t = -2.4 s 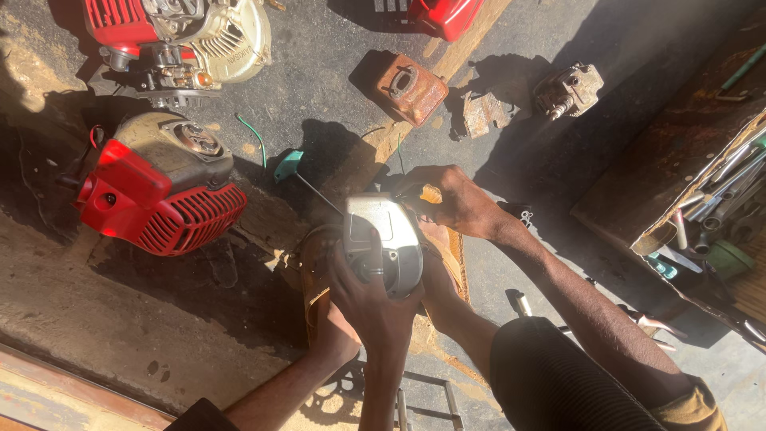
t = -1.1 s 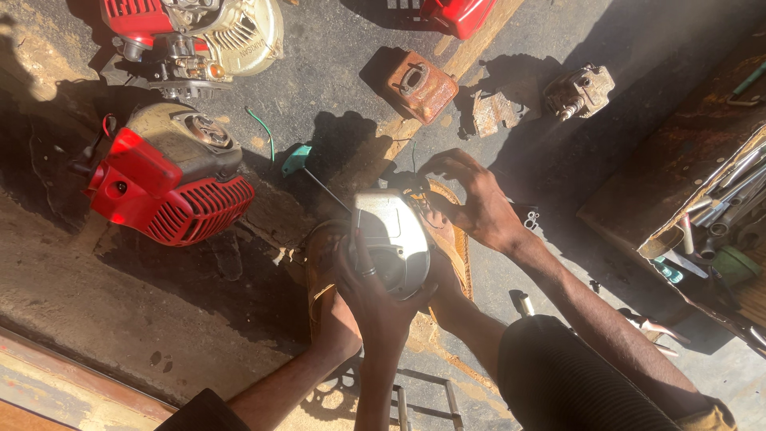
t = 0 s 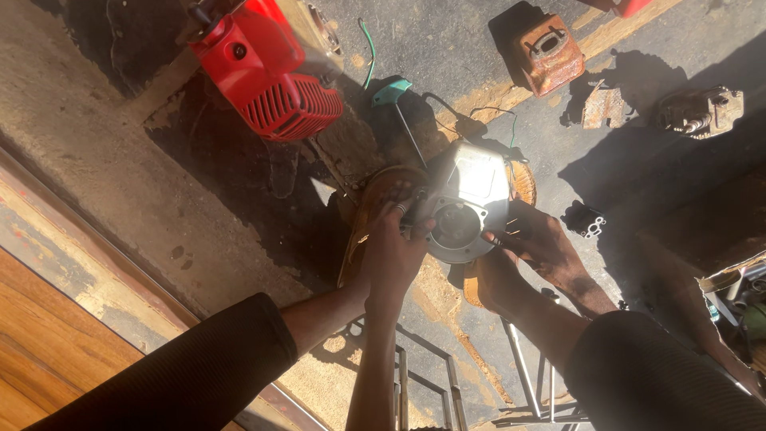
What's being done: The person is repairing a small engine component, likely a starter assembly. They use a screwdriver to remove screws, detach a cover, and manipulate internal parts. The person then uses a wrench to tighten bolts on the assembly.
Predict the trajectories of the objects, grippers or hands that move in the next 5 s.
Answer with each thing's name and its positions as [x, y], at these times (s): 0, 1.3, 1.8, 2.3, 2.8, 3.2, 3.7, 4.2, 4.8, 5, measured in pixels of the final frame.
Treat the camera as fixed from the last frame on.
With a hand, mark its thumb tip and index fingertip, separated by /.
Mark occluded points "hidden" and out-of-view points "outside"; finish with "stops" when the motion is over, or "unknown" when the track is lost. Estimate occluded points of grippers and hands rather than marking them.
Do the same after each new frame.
silver engine housing assembly: [464, 206] [480, 185] [486, 183] [486, 184] [482, 175] [472, 172] [472, 167] [462, 166] [472, 174] [470, 175]
left hand: [434, 218]/[415, 199] [420, 174]/[423, 172] [423, 169]/[424, 171] [426, 168]/[427, 169] [437, 160]/[436, 170] [434, 159]/[427, 146] [440, 158]/[431, 143] [435, 159]/[420, 150] [441, 165]/[430, 162] [440, 165]/[430, 159]
right hand: [479, 223]/[479, 214] [463, 236]/[465, 238] [460, 230]/[465, 231] [455, 239]/[460, 231] [509, 213]/[508, 196] [545, 292]/[543, 277] [657, 307]/[693, 298] [630, 289]/[662, 268] [642, 287]/[646, 278] [642, 287]/[647, 280]

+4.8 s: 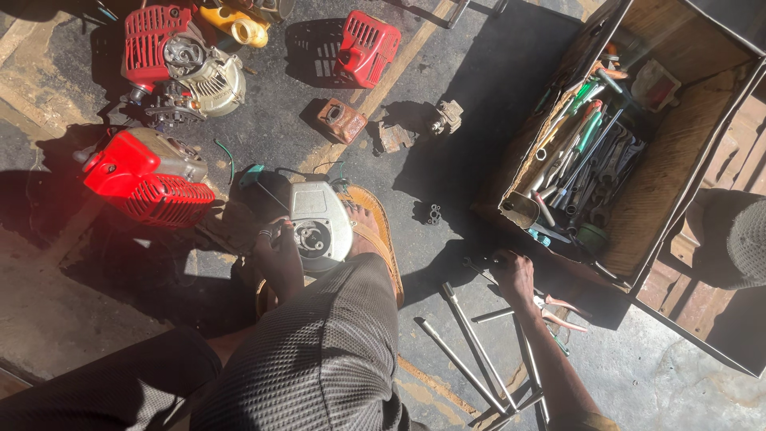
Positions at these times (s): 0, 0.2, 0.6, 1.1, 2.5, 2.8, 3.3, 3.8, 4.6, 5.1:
silver engine housing assembly: [320, 226] [318, 227] [317, 228] [301, 225] stops
bunch of small dark bolts: [492, 262] [493, 262] [502, 248] outside [196, 318] [197, 319] [193, 312] [201, 314] [212, 294] hidden
left hand: [286, 222]/[284, 227] [285, 222]/[282, 225] [276, 210]/[281, 204] [366, 390]/[404, 311] [162, 291]/[189, 310] [161, 293]/[190, 309] [155, 284]/[185, 301] [163, 286]/[193, 302] [143, 287]/[184, 229] [125, 294]/[163, 238]
right hand: [493, 264]/[492, 256] [493, 264]/[493, 257] [500, 251]/[506, 241] outside/[714, 420] [359, 227]/[349, 221] [355, 226]/[349, 222] [357, 227]/[355, 225] [359, 227]/[356, 222] [272, 282]/[243, 260] [252, 303]/[240, 275]

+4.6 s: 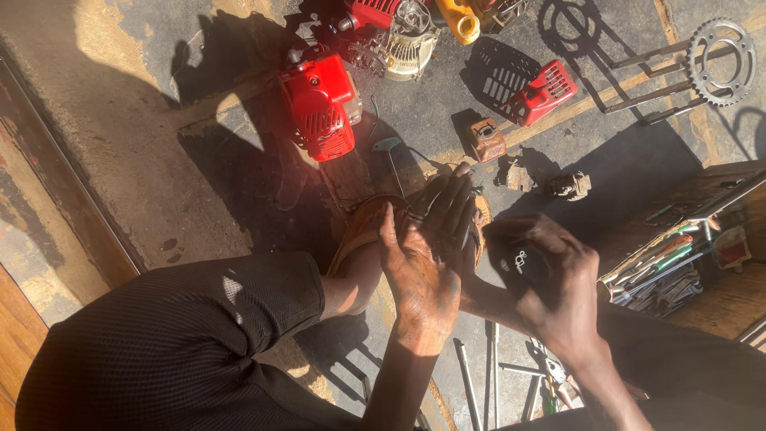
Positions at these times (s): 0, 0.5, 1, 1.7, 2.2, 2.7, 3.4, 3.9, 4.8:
left hand: [384, 206]/[444, 178] [384, 206]/[456, 181] [423, 222]/[410, 206] [410, 220]/[407, 207] [412, 205]/[411, 195] [437, 208]/[442, 195] [381, 208]/[377, 189] [367, 207]/[362, 198] [410, 195]/[399, 193]
right hand: [498, 261]/[492, 232] [481, 270]/[479, 241] [465, 261]/[461, 254] [452, 266]/[447, 256] [442, 263]/[444, 257] [454, 241]/[457, 221] [423, 249]/[418, 242] [409, 251]/[412, 242] [404, 260]/[409, 241]

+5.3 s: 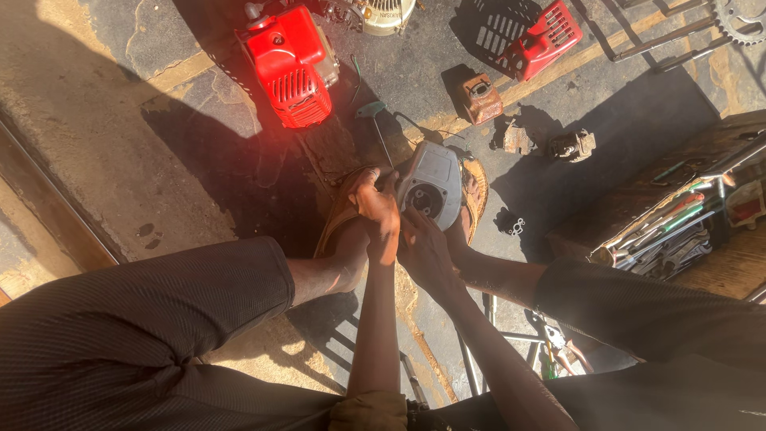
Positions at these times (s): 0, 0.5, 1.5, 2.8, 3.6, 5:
green T-handle wrench: [375, 119] [375, 119] [375, 119] [378, 76] [412, 148] [422, 168]
left hand: [396, 175]/[381, 173] [397, 175]/[398, 171] [396, 174]/[393, 174] [384, 173]/[376, 173] [397, 174]/[401, 167] [394, 178]/[402, 166]
right hand: [394, 237]/[394, 222] [389, 244]/[393, 223] [392, 272]/[391, 238] [381, 85]/[374, 82] [414, 153]/[412, 140] [418, 190]/[409, 157]

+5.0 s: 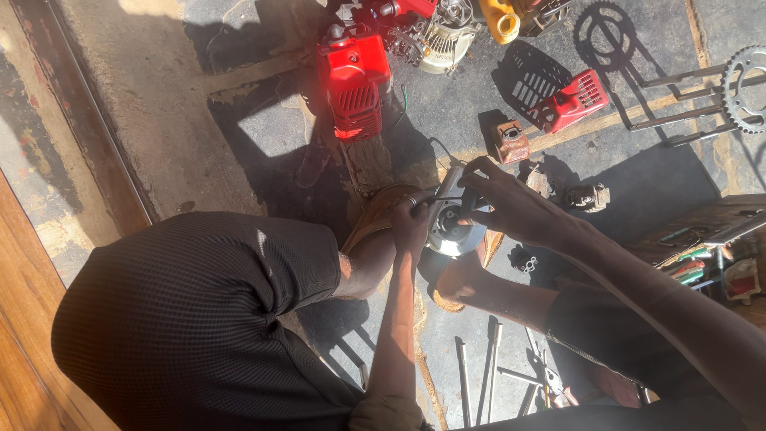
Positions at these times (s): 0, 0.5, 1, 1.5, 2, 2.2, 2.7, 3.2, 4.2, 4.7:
green T-handle wrench: [464, 199] [461, 202] [454, 191] [462, 188] [462, 185] [460, 185] [452, 186] [450, 188] [440, 191] [452, 190]
left hand: [423, 205]/[432, 195] [439, 204]/[439, 198] [448, 197]/[449, 190] [459, 196]/[454, 190] [452, 194]/[451, 187] [449, 192]/[451, 185] [445, 190]/[445, 182] [453, 194]/[448, 185] [434, 200]/[427, 198] [442, 194]/[442, 190]
right hand: [458, 218]/[454, 187] [441, 210]/[443, 196] [453, 201]/[463, 217] [478, 203]/[462, 182] [475, 209]/[453, 185] [474, 203]/[466, 170] [471, 205]/[454, 176] [463, 197]/[468, 183] [462, 197]/[459, 184] [478, 200]/[461, 186]

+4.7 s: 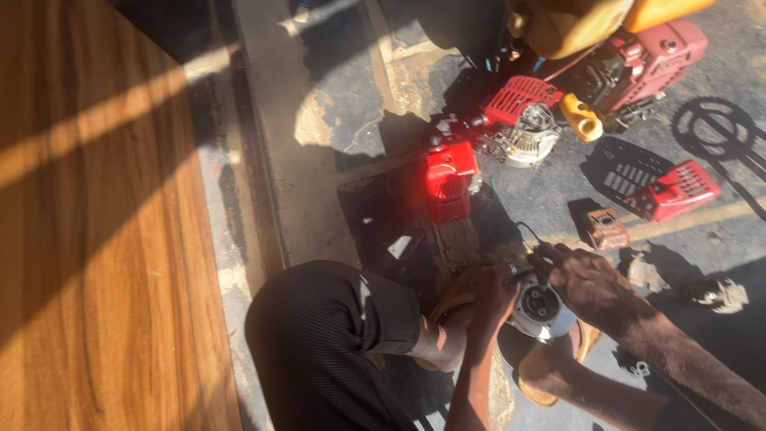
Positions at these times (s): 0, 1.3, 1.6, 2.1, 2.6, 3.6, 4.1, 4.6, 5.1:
left hand: [529, 274]/[528, 271] [532, 283]/[522, 261] [534, 286]/[522, 258] [531, 295]/[514, 258] [527, 305]/[511, 275] [535, 326]/[509, 269] [540, 321]/[507, 264] [544, 325]/[506, 270] [547, 327]/[506, 272]
right hand: [563, 279]/[544, 264] [552, 256]/[548, 246] [555, 253]/[548, 243] [554, 255]/[552, 247] [531, 269]/[526, 262] [525, 272]/[517, 262] [524, 283]/[520, 258] [540, 293]/[528, 267] [525, 297]/[520, 273]

